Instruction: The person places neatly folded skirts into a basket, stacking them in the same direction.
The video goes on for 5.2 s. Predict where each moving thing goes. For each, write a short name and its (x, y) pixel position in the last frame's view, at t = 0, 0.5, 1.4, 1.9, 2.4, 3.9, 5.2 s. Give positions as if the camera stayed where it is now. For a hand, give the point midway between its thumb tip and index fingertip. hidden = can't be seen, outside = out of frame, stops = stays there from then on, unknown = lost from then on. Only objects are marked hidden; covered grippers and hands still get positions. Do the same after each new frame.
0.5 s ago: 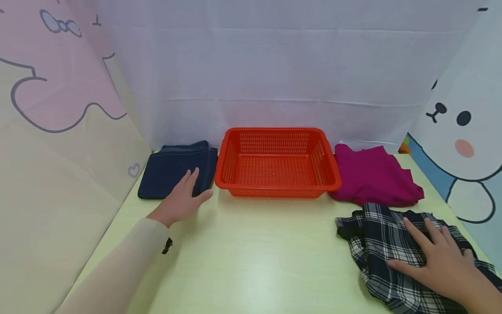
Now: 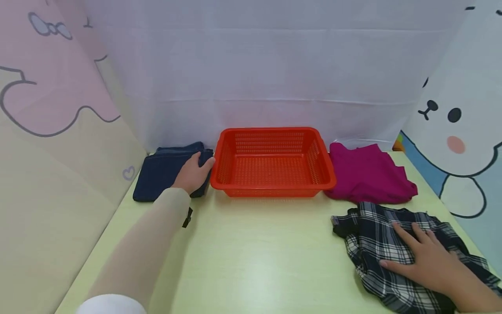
black and white plaid skirt: (409, 256) (409, 255) (406, 255) (395, 256) (382, 255) (316, 247) (277, 240)
left hand: (204, 154) (216, 156) stops
right hand: (388, 240) (386, 240) (383, 241) (370, 242) (356, 242) (289, 235) (252, 227)

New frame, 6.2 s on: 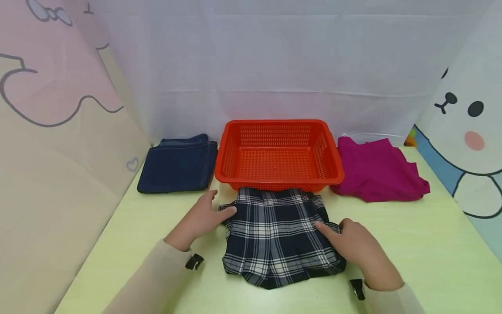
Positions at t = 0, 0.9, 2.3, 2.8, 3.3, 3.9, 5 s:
black and white plaid skirt: (280, 235) (280, 235) (279, 218) (275, 175) (273, 146) (276, 139) (273, 157)
left hand: (224, 198) (243, 216) (232, 191) (231, 153) (235, 132) (241, 126) (244, 154)
right hand: (327, 227) (311, 225) (319, 200) (316, 164) (308, 135) (306, 134) (303, 155)

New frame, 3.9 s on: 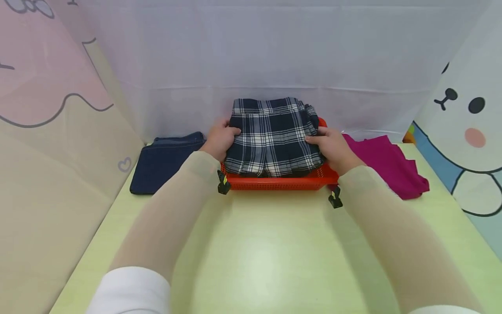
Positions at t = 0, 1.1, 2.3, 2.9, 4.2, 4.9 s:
black and white plaid skirt: (273, 138) (271, 156) stops
magenta skirt: (380, 166) (380, 166) (380, 166) (377, 169) (379, 174) (384, 190)
left hand: (237, 124) (240, 153) (227, 145) (219, 145) stops
right hand: (304, 132) (301, 153) (333, 154) (362, 164) (359, 175) (366, 191)

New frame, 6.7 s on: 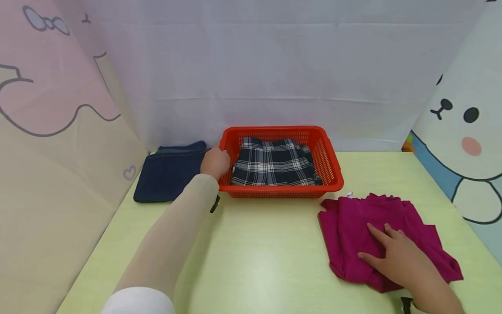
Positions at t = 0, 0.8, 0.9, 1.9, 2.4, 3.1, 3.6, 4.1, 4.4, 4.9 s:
magenta skirt: (383, 241) (374, 245) (372, 245) (339, 246) (319, 246) (293, 246) (276, 246) stops
left hand: (224, 155) (224, 155) (224, 155) (224, 155) (224, 155) (224, 156) (224, 155) (223, 152) (208, 159) (208, 203)
right hand: (363, 242) (351, 248) (348, 248) (318, 250) (300, 250) (275, 251) (259, 251) (261, 250) (277, 245) (315, 233)

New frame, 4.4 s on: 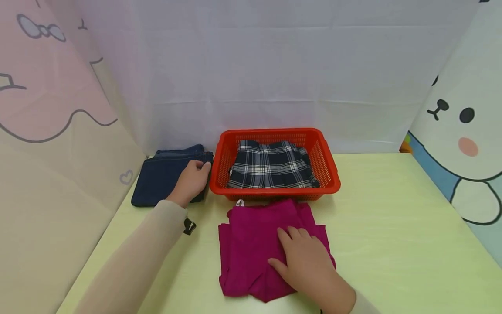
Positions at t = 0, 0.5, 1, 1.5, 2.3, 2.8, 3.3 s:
magenta skirt: (274, 249) (274, 249) (274, 249) (272, 248) (270, 252) (273, 232) (272, 174)
left hand: (205, 162) (204, 206) (228, 230) (240, 234) (239, 230) (238, 212) (237, 159)
right hand: (274, 248) (312, 235) (306, 235) (297, 235) (295, 238) (304, 218) (299, 167)

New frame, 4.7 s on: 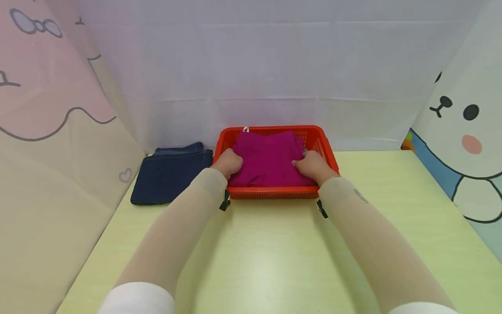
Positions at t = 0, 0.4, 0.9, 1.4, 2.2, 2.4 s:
left hand: (238, 159) (239, 160) (208, 143) (153, 154) (179, 175) (181, 177)
right hand: (296, 160) (297, 159) (322, 149) (325, 156) stops

